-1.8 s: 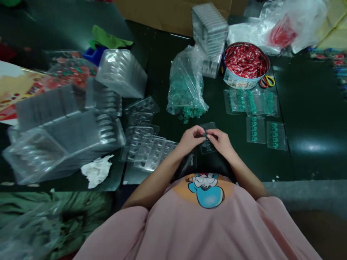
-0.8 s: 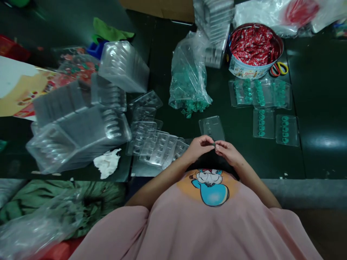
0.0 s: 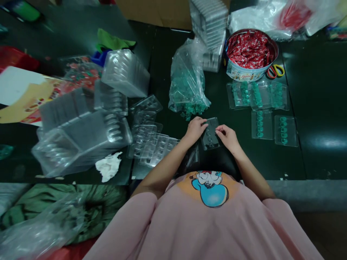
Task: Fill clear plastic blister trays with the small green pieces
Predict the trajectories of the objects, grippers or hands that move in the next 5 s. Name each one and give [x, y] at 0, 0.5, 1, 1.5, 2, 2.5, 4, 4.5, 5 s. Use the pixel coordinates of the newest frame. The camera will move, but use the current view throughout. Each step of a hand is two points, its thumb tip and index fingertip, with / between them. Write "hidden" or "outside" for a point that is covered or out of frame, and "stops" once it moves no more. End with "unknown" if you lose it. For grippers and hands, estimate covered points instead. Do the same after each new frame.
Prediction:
clear plastic blister tray: [210, 134] [209, 135] [208, 135] [208, 136] [203, 137] [204, 136] [208, 135] stops
small green plastic piece: hidden hidden hidden hidden hidden hidden [201, 133] [204, 134] [207, 140]
left hand: [206, 124]/[208, 122] [206, 127]/[208, 122] [186, 120]/[186, 119] [176, 117]/[177, 117] [92, 69]/[85, 68] [48, 58]/[47, 60] [201, 136]/[199, 132] [205, 139]/[203, 135] [208, 146]/[205, 141]
right hand: [217, 131]/[216, 131] [217, 132]/[216, 132] [217, 134]/[216, 133] [211, 130]/[210, 130] [201, 128]/[201, 128] [209, 131]/[209, 131] [203, 132]/[201, 133] [211, 126]/[211, 126] [207, 143]/[209, 144]

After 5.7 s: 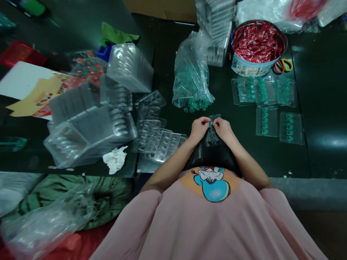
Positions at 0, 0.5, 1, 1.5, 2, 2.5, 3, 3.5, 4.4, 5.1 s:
small green plastic piece: hidden hidden hidden hidden hidden [208, 124] [210, 125] [211, 128] [211, 125] [212, 130]
left hand: [208, 124]/[211, 121] [206, 124]/[211, 122] [211, 126]/[214, 122] [209, 127]/[212, 121] [186, 114]/[188, 110] [208, 125]/[205, 123] [213, 128]/[208, 129] [213, 127]/[209, 132] [212, 125]/[208, 123] [213, 133]/[215, 131]
right hand: [215, 123]/[213, 125] [215, 124]/[211, 122] [221, 122]/[217, 122] [224, 122]/[220, 122] [218, 128]/[212, 125] [216, 126]/[213, 125] [213, 127]/[211, 126] [213, 129]/[211, 131] [219, 124]/[217, 126] [223, 124]/[221, 126]

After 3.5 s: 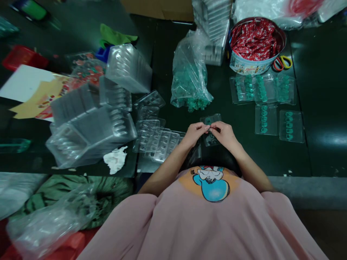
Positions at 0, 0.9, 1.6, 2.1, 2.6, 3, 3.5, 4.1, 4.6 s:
small green plastic piece: hidden hidden hidden hidden [204, 107] [205, 112] [204, 117] [208, 124] [205, 123]
left hand: [211, 126]/[207, 132] [210, 125]/[206, 123] [212, 132]/[214, 131] [207, 122]/[206, 118] [202, 114]/[203, 112] [205, 111]/[204, 110] [203, 111]/[196, 113] [192, 114]/[189, 105] [204, 119]/[202, 115]
right hand: [211, 129]/[209, 130] [218, 124]/[215, 125] [222, 123]/[220, 125] [209, 108]/[204, 104] [206, 106]/[205, 105] [207, 115]/[209, 112] [205, 120]/[208, 117] [210, 124]/[212, 121] [207, 125]/[210, 123]

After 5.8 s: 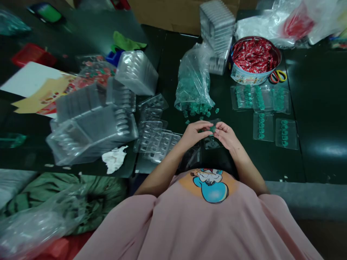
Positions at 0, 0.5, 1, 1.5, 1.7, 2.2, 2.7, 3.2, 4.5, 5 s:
small green plastic piece: [213, 129] [212, 128] [212, 133] [213, 138] [213, 139] [212, 138] hidden hidden hidden hidden
left hand: [213, 133]/[214, 126] [212, 128]/[211, 124] [211, 133]/[212, 130] [213, 141]/[216, 139] [213, 141]/[215, 140] [194, 125]/[194, 120] [210, 138]/[211, 133] [213, 140]/[212, 136] [214, 147]/[217, 144] [214, 147]/[216, 144]
right hand: [215, 131]/[217, 128] [219, 127]/[220, 126] [225, 127]/[225, 126] [225, 129]/[225, 128] [224, 129]/[224, 128] [226, 128]/[228, 128] [224, 131]/[225, 131] [217, 138]/[216, 138] [221, 135]/[220, 135] [225, 132]/[225, 132]

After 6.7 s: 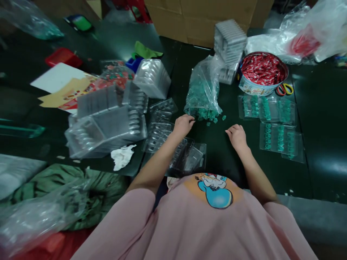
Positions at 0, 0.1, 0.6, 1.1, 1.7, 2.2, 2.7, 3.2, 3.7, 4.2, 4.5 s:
clear plastic blister tray: [195, 157] [195, 157] [195, 149] [219, 142] stops
small green plastic piece: [224, 118] [224, 118] [224, 118] [225, 117] [220, 123] [218, 125] [217, 125] [217, 127] [218, 128] [220, 129] [222, 129]
left hand: [194, 122]/[195, 121] [192, 126]/[193, 125] [189, 130]/[193, 127] [210, 129]/[213, 127] [221, 125]/[219, 123] [219, 126]/[217, 125] [216, 128]/[216, 124] [216, 130]/[219, 125] [216, 131]/[219, 125] [217, 131]/[217, 124] [217, 130]/[220, 127]
right hand: [226, 131]/[226, 134] [221, 132]/[219, 134] [203, 134]/[199, 134] [229, 122]/[225, 119] [221, 125]/[219, 123] [220, 127]/[217, 126] [219, 128]/[217, 126] [220, 128]/[217, 127] [221, 129]/[219, 129] [223, 130]/[224, 128] [226, 130]/[229, 128]

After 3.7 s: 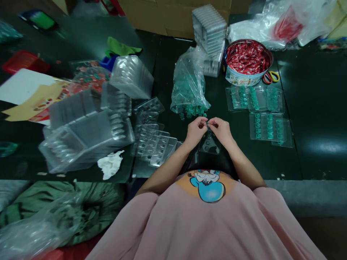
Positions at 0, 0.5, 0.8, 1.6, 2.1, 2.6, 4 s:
left hand: [206, 127]/[208, 121] [206, 127]/[206, 120] [206, 126]/[209, 123] [207, 125]/[206, 126] [209, 126]/[207, 125] [210, 124]/[210, 123] [210, 129]/[213, 127]
right hand: [210, 125]/[208, 125] [212, 126]/[213, 124] [215, 125]/[218, 123] [212, 128]/[210, 127] [212, 124]/[213, 125] [216, 125]/[216, 125] [220, 128]/[219, 126]

